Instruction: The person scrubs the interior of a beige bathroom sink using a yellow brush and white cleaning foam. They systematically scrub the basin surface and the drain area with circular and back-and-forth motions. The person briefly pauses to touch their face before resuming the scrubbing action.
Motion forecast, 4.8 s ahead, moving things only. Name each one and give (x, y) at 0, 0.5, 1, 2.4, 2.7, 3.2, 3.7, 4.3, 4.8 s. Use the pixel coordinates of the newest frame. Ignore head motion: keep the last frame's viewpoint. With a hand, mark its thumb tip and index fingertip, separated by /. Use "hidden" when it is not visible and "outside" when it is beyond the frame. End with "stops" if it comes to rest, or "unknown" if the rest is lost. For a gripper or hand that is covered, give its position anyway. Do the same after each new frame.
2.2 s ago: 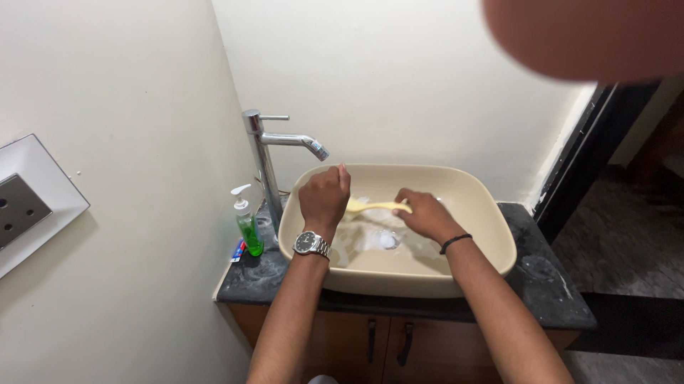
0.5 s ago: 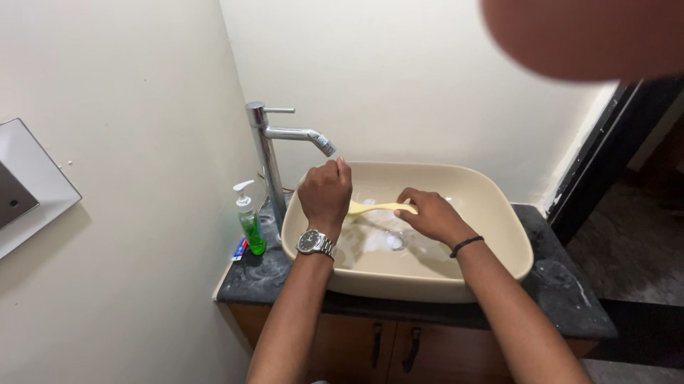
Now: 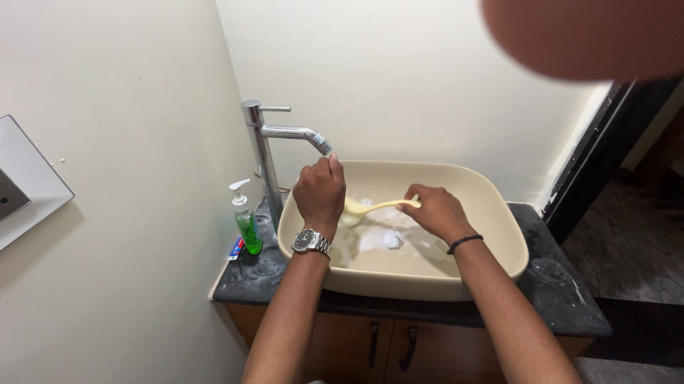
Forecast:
yellow scrub brush: (379, 206) (368, 224) (375, 215) (375, 228) (381, 210) (375, 212) (386, 201) stops
left hand: (335, 156)/(332, 175) (377, 177)/(366, 149) (367, 168)/(351, 142) (348, 160)/(334, 146) (348, 160)/(335, 147) (348, 160)/(335, 146) (375, 170)/(364, 177) (366, 165)/(359, 172) (361, 162)/(355, 169)
right hand: (398, 208)/(410, 204) (385, 217)/(396, 220) (388, 213)/(398, 213) (393, 224)/(402, 222) (402, 219)/(401, 209) (394, 218)/(392, 211) (410, 211)/(409, 199) (404, 209)/(401, 200) (404, 210)/(406, 206)

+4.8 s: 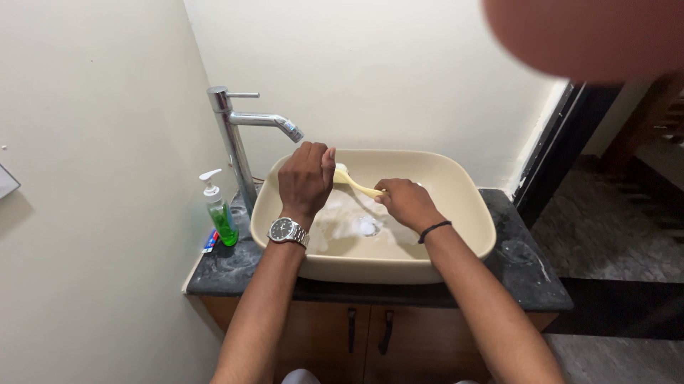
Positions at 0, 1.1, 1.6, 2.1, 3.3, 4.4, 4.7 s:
yellow scrub brush: (360, 188) (346, 204) (347, 214) (343, 210) (372, 207) (378, 197) (356, 222)
left hand: (331, 150)/(326, 157) (314, 141)/(309, 147) (307, 140)/(303, 144) (310, 141)/(303, 143) (317, 145)/(308, 146) stops
right hand: (378, 198)/(380, 194) (370, 207)/(372, 216) (373, 216)/(377, 228) (363, 215)/(380, 219) (394, 221)/(399, 223) (400, 206)/(416, 215) (384, 230)/(395, 237)

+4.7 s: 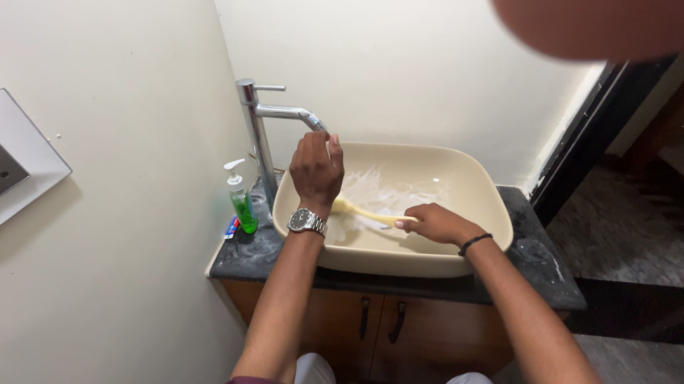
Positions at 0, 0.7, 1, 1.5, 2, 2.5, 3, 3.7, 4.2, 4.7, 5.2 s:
yellow scrub brush: (371, 215) (412, 177) (391, 198) (405, 190) (419, 184) (426, 183) (400, 201) (443, 182) (434, 181) (403, 198) (392, 199)
right hand: (399, 223)/(410, 231) (431, 189)/(439, 199) (415, 201)/(423, 209) (433, 196)/(437, 202) (436, 196)/(446, 205) (438, 194)/(441, 190) (417, 207)/(412, 200) (455, 191)/(449, 184) (444, 193)/(441, 188) (418, 211)/(412, 200) (416, 211)/(406, 200)

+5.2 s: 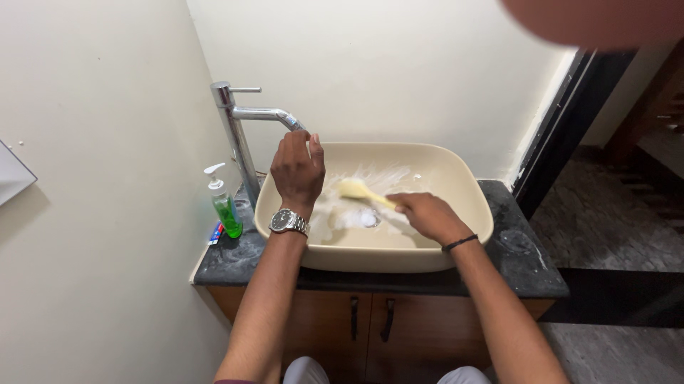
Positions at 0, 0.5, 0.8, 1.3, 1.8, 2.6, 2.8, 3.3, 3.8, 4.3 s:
yellow scrub brush: (375, 197) (406, 178) (388, 191) (416, 185) (431, 183) (429, 188) (415, 191) (406, 189) (376, 202) (379, 207)
left hand: (315, 137)/(309, 140) (314, 137)/(308, 140) (316, 137)/(309, 141) (314, 136)/(307, 139) (314, 137)/(308, 140) (316, 137)/(310, 140) (319, 139)/(312, 141) (329, 146)/(324, 148) stops
right hand: (399, 208)/(390, 198) (422, 195)/(416, 185) (414, 204)/(397, 193) (431, 193)/(422, 190) (439, 191)/(438, 192) (437, 194)/(436, 199) (432, 197)/(421, 193) (418, 195)/(415, 189) (400, 209)/(396, 205) (413, 200)/(411, 204)

